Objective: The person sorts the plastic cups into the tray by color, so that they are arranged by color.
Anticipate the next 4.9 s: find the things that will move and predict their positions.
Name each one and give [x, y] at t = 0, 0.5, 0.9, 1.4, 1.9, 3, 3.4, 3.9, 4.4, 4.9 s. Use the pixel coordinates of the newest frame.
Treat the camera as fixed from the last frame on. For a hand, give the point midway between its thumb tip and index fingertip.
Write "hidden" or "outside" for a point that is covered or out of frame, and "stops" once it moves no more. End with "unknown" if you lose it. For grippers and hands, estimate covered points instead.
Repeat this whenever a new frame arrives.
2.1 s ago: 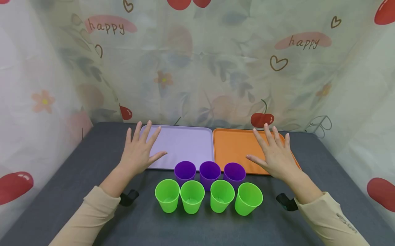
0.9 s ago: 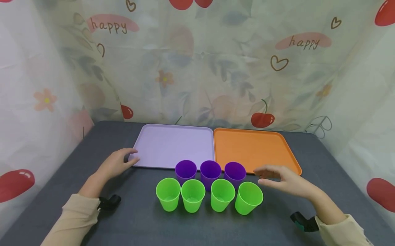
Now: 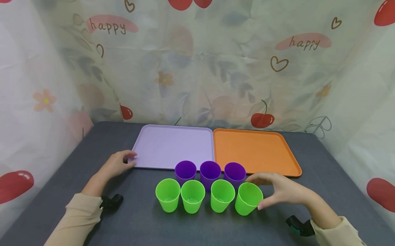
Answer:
green plastic cup: [249, 199] [251, 197] [256, 190] [256, 176] [246, 162] [198, 139] [182, 140] [165, 141] [156, 146] [151, 150]
right hand: [250, 191] [251, 190] [257, 184] [258, 171] [248, 157] [199, 137] [183, 137] [167, 137] [158, 141] [153, 145]

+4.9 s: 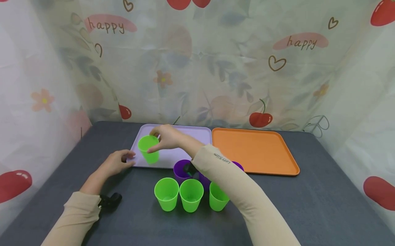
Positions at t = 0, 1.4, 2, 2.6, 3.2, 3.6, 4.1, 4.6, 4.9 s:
right hand: [151, 145] [151, 144] [157, 134] [193, 142] [220, 166] [223, 182] [220, 188] stops

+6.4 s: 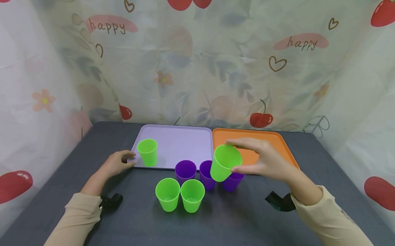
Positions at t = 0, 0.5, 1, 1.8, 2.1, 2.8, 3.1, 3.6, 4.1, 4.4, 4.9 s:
green plastic cup: [225, 163] [215, 149] [207, 142] [186, 141] [179, 143] [169, 152] stops
right hand: [229, 156] [217, 143] [208, 135] [186, 133] [179, 135] [168, 144] [168, 146] [168, 146] [175, 138] [189, 144] [203, 162]

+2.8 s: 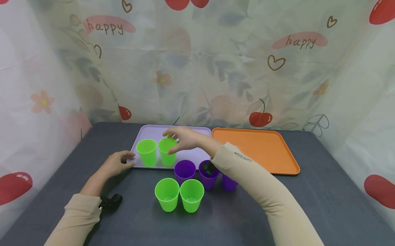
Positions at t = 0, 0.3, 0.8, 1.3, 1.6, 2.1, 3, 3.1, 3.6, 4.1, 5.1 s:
green plastic cup: [192, 195] [192, 195] [192, 195] [192, 195] [192, 195] [192, 195] [192, 195] [192, 195] [192, 196] [195, 191] [204, 169]
right hand: [167, 144] [167, 146] [167, 146] [174, 138] [188, 144] [202, 161] [195, 188] [195, 189] [194, 189] [197, 185] [209, 163]

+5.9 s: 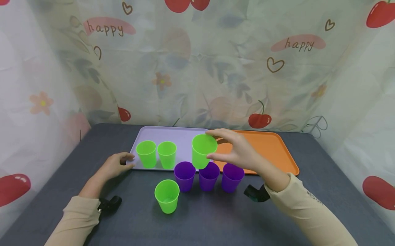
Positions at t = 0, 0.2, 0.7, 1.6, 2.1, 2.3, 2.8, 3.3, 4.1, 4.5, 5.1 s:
green plastic cup: [203, 151] [201, 146] [196, 143] [190, 146] [188, 151] stops
right hand: [207, 145] [204, 140] [198, 137] [190, 140] [188, 145] [188, 147] [187, 146] [189, 142] [179, 175] [174, 184] [168, 190]

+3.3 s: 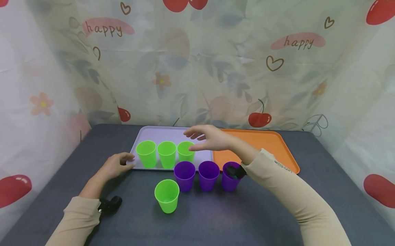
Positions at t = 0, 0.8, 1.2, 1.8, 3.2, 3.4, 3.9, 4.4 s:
green plastic cup: [167, 196] [167, 196] [167, 196] [167, 196] [174, 186] [179, 182] [191, 170] [203, 159]
right hand: [188, 141] [178, 175] [173, 183] [167, 189] [176, 178] [180, 174] [193, 163] [205, 153]

